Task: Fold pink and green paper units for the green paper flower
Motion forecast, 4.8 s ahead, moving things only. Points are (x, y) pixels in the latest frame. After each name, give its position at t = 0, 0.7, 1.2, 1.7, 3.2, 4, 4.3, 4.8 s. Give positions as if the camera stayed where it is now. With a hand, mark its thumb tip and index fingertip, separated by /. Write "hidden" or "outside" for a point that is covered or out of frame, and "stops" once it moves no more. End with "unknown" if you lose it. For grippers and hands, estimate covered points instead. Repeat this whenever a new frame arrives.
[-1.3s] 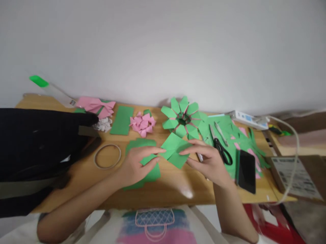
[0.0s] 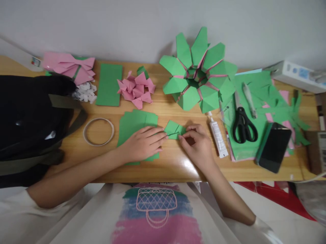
small folded green paper unit: (174, 130) (175, 130) (175, 131) (175, 130) (176, 130) (175, 130) (174, 130) (172, 138)
left hand: (163, 147)/(167, 139) (164, 145)/(168, 141) (164, 144)/(166, 142) (163, 144)/(165, 142) (159, 148)/(163, 139) (158, 148)/(164, 140) (162, 142)/(163, 143) (170, 141)/(170, 137)
right hand: (181, 135)/(181, 139) (182, 134)/(182, 139) (167, 159)/(167, 141) (164, 158)/(170, 137) (160, 156)/(164, 139) (179, 153)/(184, 140) (182, 139)/(183, 133) (193, 143)/(186, 137)

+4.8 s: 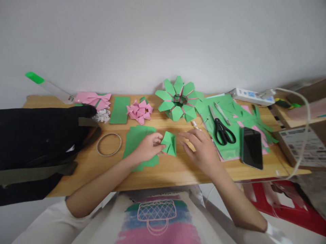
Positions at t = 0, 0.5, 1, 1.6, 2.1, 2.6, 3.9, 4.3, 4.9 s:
small folded green paper unit: (169, 144) (173, 154) (175, 152) (174, 150) stops
left hand: (167, 146)/(167, 143) (170, 160)/(169, 150) (164, 168)/(170, 152) (164, 167)/(170, 152) (164, 165)/(169, 156) (165, 165)/(170, 155) (163, 168)/(171, 155) stops
right hand: (183, 143)/(178, 139) (182, 157)/(176, 155) (179, 159)/(176, 157) (179, 150)/(179, 151) (179, 153)/(179, 154) (178, 149)/(178, 151) (178, 149)/(179, 151) (179, 160)/(177, 151) (171, 171)/(175, 154)

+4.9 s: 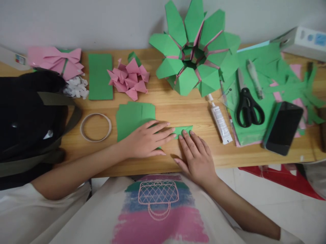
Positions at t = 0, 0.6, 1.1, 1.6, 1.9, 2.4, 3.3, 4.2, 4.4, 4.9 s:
left hand: (166, 153)/(174, 136) (162, 154)/(172, 140) (157, 157)/(161, 143) (156, 158)/(163, 142) (155, 158)/(167, 142) (155, 158)/(168, 142) (150, 160)/(165, 144) stops
right hand: (174, 157)/(179, 137) (172, 157)/(178, 137) (170, 157)/(173, 138) (170, 157)/(174, 138) (170, 157)/(174, 137) (170, 157)/(174, 138) (168, 158)/(171, 138) (168, 158)/(171, 139) stops

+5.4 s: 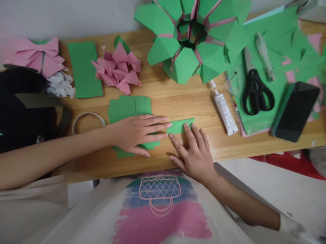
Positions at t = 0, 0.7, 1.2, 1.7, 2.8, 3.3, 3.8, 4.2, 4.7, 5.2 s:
small folded green paper unit: (179, 126) (179, 126) (179, 127) (179, 126) (182, 133) (167, 118) (161, 116) (162, 118) (177, 82) (172, 114)
left hand: (151, 157)/(165, 137) (157, 156)/(164, 138) (157, 155)/(164, 137) (157, 153)/(165, 137) (165, 134)/(184, 130) (155, 101)/(164, 94) (149, 94)/(169, 100) (152, 122)/(177, 79) (157, 99)/(157, 80) (142, 113)/(177, 95)
right hand: (168, 155)/(169, 135) (171, 152)/(173, 133) (185, 148)/(190, 131) (173, 149)/(172, 134) (195, 135)/(194, 136) (182, 156)/(184, 143) (172, 137)/(178, 122) (180, 118)/(178, 107) (175, 94)/(179, 100) unknown

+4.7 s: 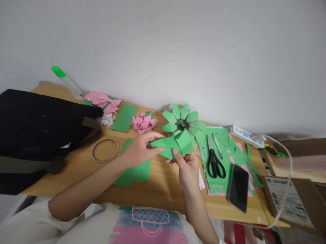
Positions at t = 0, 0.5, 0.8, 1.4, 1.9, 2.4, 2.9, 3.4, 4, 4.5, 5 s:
small folded green paper unit: (173, 144) (171, 156) (172, 158) (177, 159) (176, 157) (175, 154) (174, 154) (171, 151) (171, 156) stops
left hand: (164, 148)/(166, 140) (161, 152)/(173, 150) (160, 152)/(172, 151) (162, 160)/(174, 151) (162, 160)/(174, 151) (161, 152)/(175, 147) (172, 164)/(179, 144) (166, 149)/(173, 142) (169, 154)/(170, 150) (168, 150)/(168, 148) (167, 149)/(166, 148)
right hand: (172, 149)/(172, 151) (179, 155)/(174, 150) (180, 159)/(176, 153) (180, 164)/(176, 156) (182, 160)/(174, 153) (179, 156)/(174, 151) (176, 156)/(174, 151) (176, 154)/(170, 147) (177, 154)/(171, 152) (178, 152)/(175, 149) (179, 154)/(179, 143)

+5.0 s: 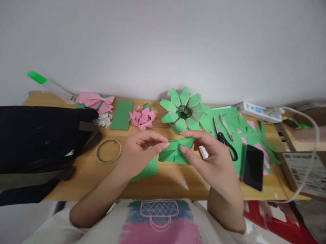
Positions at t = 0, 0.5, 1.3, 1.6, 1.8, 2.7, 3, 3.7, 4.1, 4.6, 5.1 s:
small folded green paper unit: (175, 150) (176, 154) (177, 158) (176, 158) (176, 158) (176, 159) (175, 161) (171, 160) (169, 152) (162, 144) (164, 143)
left hand: (168, 143)/(167, 143) (174, 147)/(177, 143) (173, 147)/(180, 146) (174, 146)/(179, 148) (174, 143)/(178, 147) (173, 144)/(172, 154) (173, 145)/(171, 156) (170, 145)/(165, 154) (166, 140)/(165, 143) (164, 131)/(160, 128) (162, 132)/(162, 131)
right hand: (182, 146)/(181, 135) (181, 147)/(179, 140) (180, 148)/(180, 147) (180, 147)/(179, 147) (179, 147)/(179, 147) (182, 145)/(180, 149) (177, 148)/(177, 150) (176, 150)/(177, 156) (176, 148)/(177, 152) (175, 152)/(174, 137) (169, 154)/(160, 151)

